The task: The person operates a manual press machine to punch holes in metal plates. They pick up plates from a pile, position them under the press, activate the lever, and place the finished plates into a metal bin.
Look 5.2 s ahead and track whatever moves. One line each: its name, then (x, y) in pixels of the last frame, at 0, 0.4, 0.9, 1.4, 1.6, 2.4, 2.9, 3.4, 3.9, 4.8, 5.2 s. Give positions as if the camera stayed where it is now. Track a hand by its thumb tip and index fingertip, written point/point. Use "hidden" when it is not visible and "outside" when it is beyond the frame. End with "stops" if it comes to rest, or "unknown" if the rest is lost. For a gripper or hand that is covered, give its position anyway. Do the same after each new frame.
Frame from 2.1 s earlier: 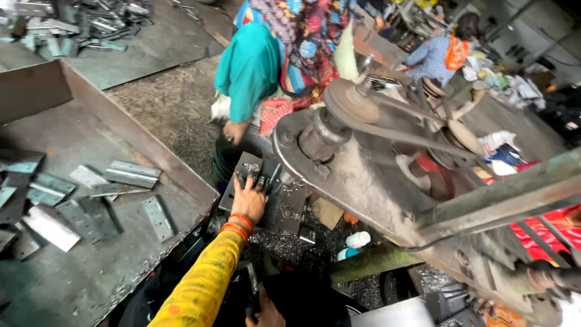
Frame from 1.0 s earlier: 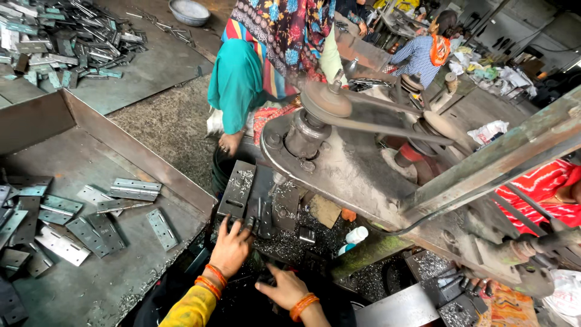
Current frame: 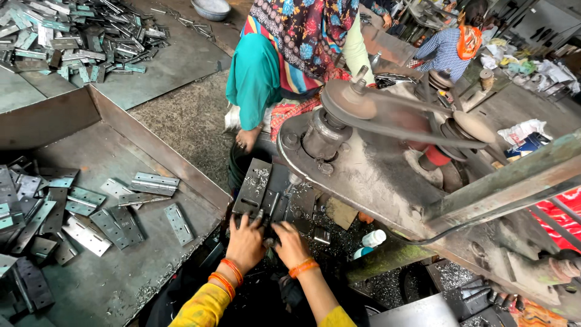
metal press lever with black grip: (270, 268) (270, 268) (273, 261) (278, 266) (273, 266) (265, 276) (264, 263) (264, 263) (262, 263) (272, 265) (262, 279)
steel hinge plate: (271, 211) (270, 203) (272, 197) (273, 192) (272, 186) (275, 179) (270, 177) hidden hidden hidden hidden
blue-grey steel hinge plate: (179, 223) (179, 223) (179, 223) (179, 223) (179, 223) (179, 223) (179, 223) (167, 218) (145, 244) (271, 207) (271, 205)
left hand: (263, 245)/(259, 229) (265, 230)/(260, 222) (261, 219)/(261, 213) (263, 215)/(263, 208) (265, 211)/(263, 207) (270, 205)/(268, 200) (218, 218)/(211, 207) (175, 236)/(164, 225) (146, 256)/(126, 243) (262, 237)/(266, 225) (263, 234)/(268, 216)
right hand: (275, 244)/(272, 224) (263, 316)/(276, 274) (272, 293)/(281, 267) (268, 303)/(280, 266) (269, 298)/(279, 263) (262, 315)/(274, 281) (266, 291)/(275, 267) (266, 288)/(276, 264) (262, 288)/(272, 263) (267, 291)/(277, 265) (259, 319)/(274, 279)

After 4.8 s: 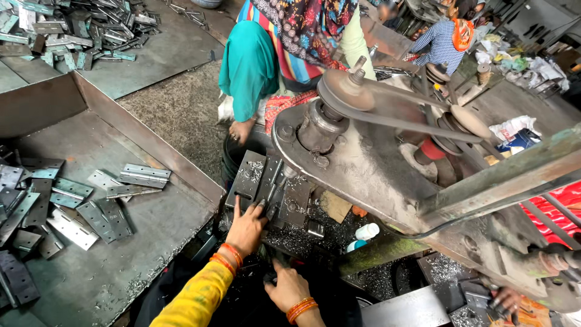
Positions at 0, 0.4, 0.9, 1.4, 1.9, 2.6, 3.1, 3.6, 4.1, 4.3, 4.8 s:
metal press lever with black grip: (271, 257) (260, 271) (275, 260) (262, 268) (266, 255) (270, 259) (262, 274) (264, 258) (269, 253) (269, 256) (266, 264)
blue-grey steel hinge plate: (270, 200) (269, 198) (272, 189) (271, 187) (272, 186) (273, 179) (273, 174) (249, 226) (265, 229) (280, 225) (270, 207)
left hand: (260, 230)/(265, 217) (262, 227)/(266, 209) (263, 209)/(261, 207) (260, 214)/(259, 209) (262, 214)/(261, 206) (266, 199)/(266, 192) (267, 195)/(266, 189) (251, 245)/(252, 237) (256, 234)/(257, 222) (256, 218)/(258, 207) (265, 227)/(262, 208)
right hand: (265, 283)/(276, 258) (257, 310)/(272, 271) (267, 291)/(278, 265) (258, 307)/(272, 269) (269, 284)/(277, 257) (269, 288)/(276, 258) (259, 310)/(271, 275) (264, 285)/(274, 257) (277, 262)/(287, 244) (294, 236)/(300, 223) (274, 242)/(275, 224)

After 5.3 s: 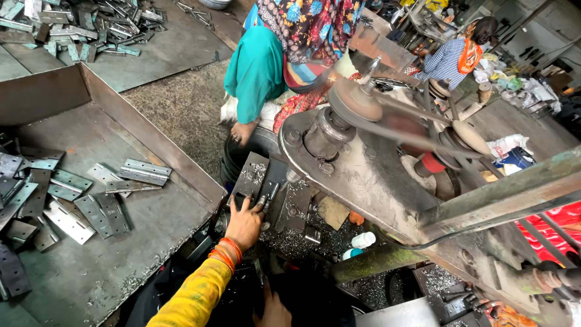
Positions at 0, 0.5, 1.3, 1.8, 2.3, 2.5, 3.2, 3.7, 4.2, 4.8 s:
metal press lever with black grip: (260, 272) (270, 260) (260, 272) (267, 262) (258, 266) (259, 256) (266, 255) (265, 271) (272, 265) (280, 257)
blue-grey steel hinge plate: (271, 197) (269, 189) (274, 179) (270, 173) (267, 169) (265, 170) hidden hidden hidden hidden
dark steel hinge plate: (113, 213) (113, 213) (113, 213) (113, 213) (113, 213) (113, 213) (118, 205) (145, 254) (271, 219) (286, 196)
grey steel hinge plate: (93, 216) (93, 216) (93, 216) (93, 216) (93, 216) (93, 216) (98, 210) (133, 256) (136, 253) (139, 248)
left hand: (259, 224)/(259, 215) (256, 214)/(256, 208) (268, 204)/(266, 199) (263, 203)/(262, 200) (263, 195)/(261, 191) (223, 195)/(219, 183) (129, 232)/(124, 214) (153, 264)/(136, 244) (257, 264)/(261, 244) (278, 225)/(279, 218)
right hand: (254, 317)/(268, 274) (264, 289)/(274, 261) (255, 313)/(269, 273) (263, 292)/(272, 263) (259, 301)/(270, 271) (268, 281)/(276, 257) (271, 282)/(280, 258) (267, 296)/(274, 271) (279, 288)/(287, 269) (281, 289)/(289, 263)

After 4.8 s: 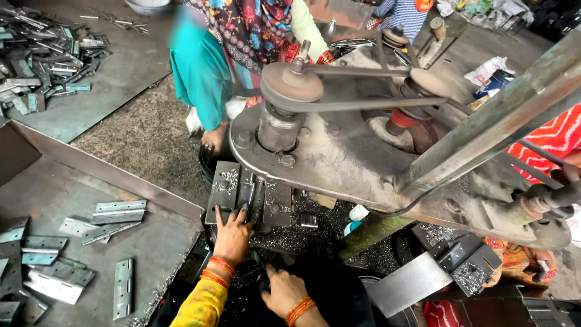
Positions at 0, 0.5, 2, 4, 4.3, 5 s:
metal press lever with black grip: (259, 263) hidden (256, 280) hidden hidden hidden
dark steel hinge plate: (251, 200) (237, 214) (245, 189) hidden (256, 224) (240, 213)
left hand: (250, 232)/(250, 224) (233, 246)/(231, 236) (243, 215)/(243, 207) unknown
right hand: (264, 295)/(269, 266) (283, 294)/(291, 273) (262, 321)/(265, 278) (276, 246)/(278, 236) (274, 243)/(278, 232) (247, 263)/(239, 246)

